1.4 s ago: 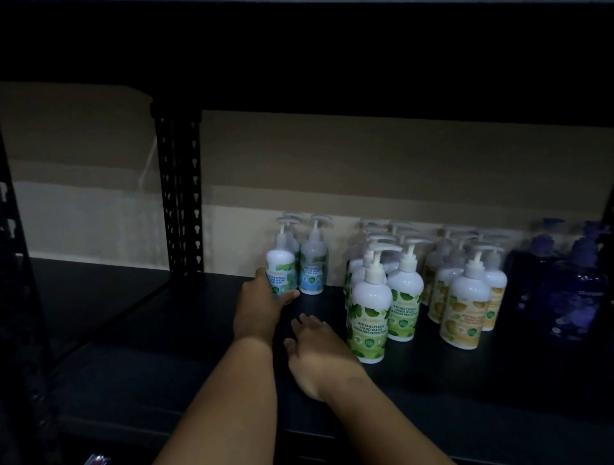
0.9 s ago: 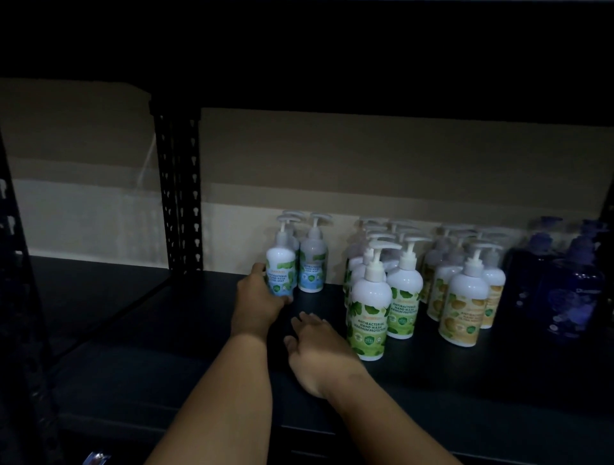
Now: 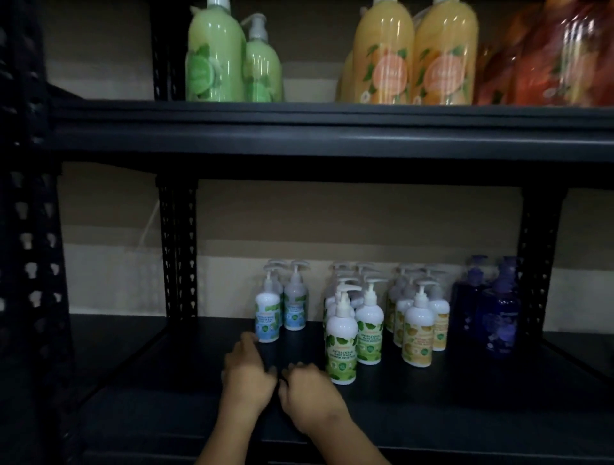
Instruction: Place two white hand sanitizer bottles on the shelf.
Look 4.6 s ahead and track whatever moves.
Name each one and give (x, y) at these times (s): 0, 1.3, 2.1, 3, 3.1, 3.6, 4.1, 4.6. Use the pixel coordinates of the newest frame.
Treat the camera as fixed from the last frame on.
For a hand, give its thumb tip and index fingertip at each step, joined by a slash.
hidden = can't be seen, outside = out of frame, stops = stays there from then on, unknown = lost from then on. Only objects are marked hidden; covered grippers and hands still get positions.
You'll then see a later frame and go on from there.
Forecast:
left hand: (270, 373)/(257, 349) outside outside outside outside outside outside outside
right hand: (283, 377)/(290, 382) outside outside outside outside outside outside outside

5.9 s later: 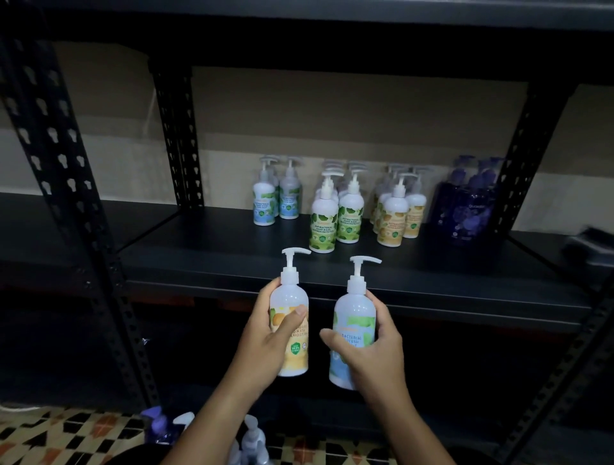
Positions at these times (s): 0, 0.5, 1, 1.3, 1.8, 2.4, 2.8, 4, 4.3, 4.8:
white pump bottle with yellow label: (290, 326) (285, 323) (276, 297) (254, 260) (221, 225) (213, 218) (213, 220) (223, 219) (248, 226) (343, 240)
white pump bottle with blue label: (352, 337) (345, 335) (331, 320) (307, 276) (280, 236) (284, 208) stops
left hand: (302, 308)/(292, 278) (312, 331)/(287, 276) (299, 306)/(270, 264) (276, 265)/(245, 230) (242, 228)/(211, 203) (233, 223)/(198, 201) (235, 227)/(199, 205) (244, 226)/(211, 199) (268, 237)/(238, 203) (360, 250)/(335, 213)
right hand: (322, 335)/(353, 293) (321, 342)/(343, 303) (310, 330)/(336, 285) (288, 284)/(314, 244) (259, 236)/(286, 211) (270, 224)/(295, 200) (272, 220)/(293, 197) (274, 239)/(283, 217) (301, 256)/(303, 247) (398, 269)/(405, 255)

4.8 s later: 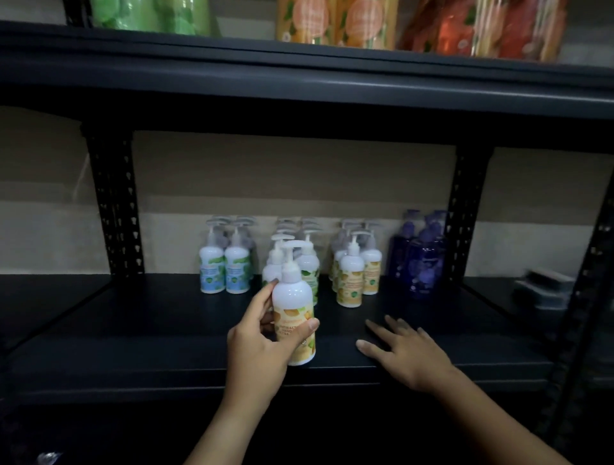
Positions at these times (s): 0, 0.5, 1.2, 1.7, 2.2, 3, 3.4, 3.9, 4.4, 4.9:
white pump bottle with yellow label: (295, 317) (377, 316) (382, 286) (381, 279) stops
left hand: (315, 327)/(285, 286) (395, 324)/(377, 290) (401, 293)/(369, 267) (397, 284)/(366, 254) (394, 281)/(366, 250) (384, 288)/(369, 256) (394, 288)/(336, 250) (389, 294)/(334, 253) (360, 375)/(362, 351) outside
right hand: (360, 339)/(367, 318) (408, 336)/(409, 314) (406, 331)/(409, 309) (407, 332)/(410, 309) (407, 331)/(410, 309) (407, 330)/(411, 308) (407, 330)/(411, 308) (409, 329)/(414, 309) (377, 365)/(378, 358) outside

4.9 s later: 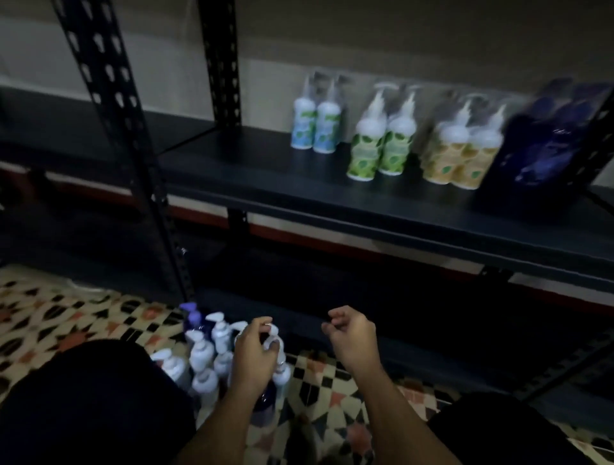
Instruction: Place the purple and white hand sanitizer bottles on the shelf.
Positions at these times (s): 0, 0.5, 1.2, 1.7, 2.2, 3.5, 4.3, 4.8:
purple pump bottle: (265, 398) (258, 392) (266, 400) (292, 347) (351, 275) (383, 268) (373, 265) (366, 250)
white pump bottle with blue label: (281, 377) (276, 369) (286, 377) (330, 356) (429, 298) (446, 277) (434, 273) (433, 267)
left hand: (275, 341)/(275, 322) (275, 405)/(251, 381) (279, 427)/(251, 392) (316, 359)/(292, 325) (383, 259)/(358, 231) (399, 254)/(379, 212) (383, 240)/(372, 214) (378, 237)/(363, 218)
right hand: (325, 323)/(329, 318) (272, 373)/(281, 367) (286, 385)/(287, 372) (335, 337)/(332, 332) (429, 244)/(410, 258) (417, 259)/(437, 233) (404, 265)/(429, 246) (405, 269)/(420, 245)

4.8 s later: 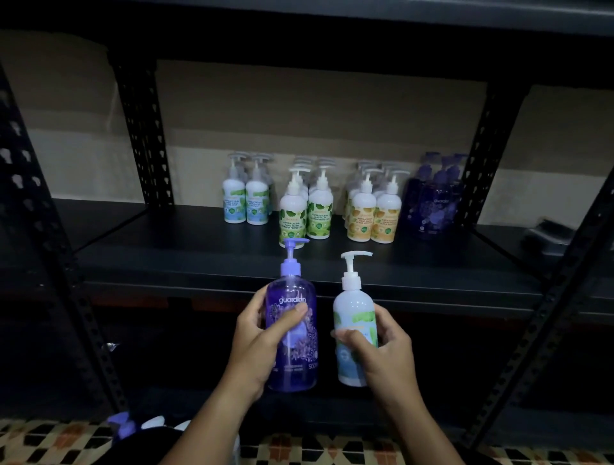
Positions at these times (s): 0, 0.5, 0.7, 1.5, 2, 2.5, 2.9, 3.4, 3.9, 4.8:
purple pump bottle: (292, 331) (289, 332) (284, 327) (170, 248) (145, 250) (149, 252) (147, 253) (143, 254) (139, 256) (134, 256)
white pump bottle with blue label: (355, 335) (352, 335) (342, 332) (243, 240) (225, 229) (224, 211) (225, 207) stops
left hand: (307, 310)/(294, 291) (316, 324)/(285, 287) (310, 321)/(283, 278) (180, 224)/(153, 213) (153, 225)/(127, 221) (153, 227)/(131, 226) (151, 226)/(130, 227) (147, 227)/(126, 229) (142, 227)/(121, 231) (139, 229)/(113, 230)
right hand: (337, 336)/(348, 309) (327, 345)/(348, 308) (320, 340)/(337, 303) (222, 246)/(246, 215) (204, 241)/(232, 214) (208, 226)/(232, 211) (210, 226)/(238, 213) (213, 229)/(236, 213) (218, 230)/(237, 218) (215, 232)/(238, 218)

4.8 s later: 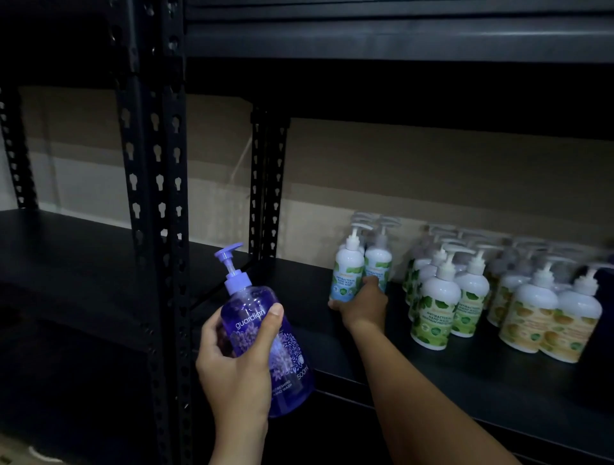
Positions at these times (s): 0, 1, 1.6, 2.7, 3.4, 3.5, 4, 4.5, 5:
purple pump bottle: (267, 345) (596, 399) outside outside outside stops
left hand: (280, 314)/(245, 304) outside/(566, 325) outside outside outside outside outside outside outside
right hand: (329, 304)/(356, 290) outside outside outside outside stops

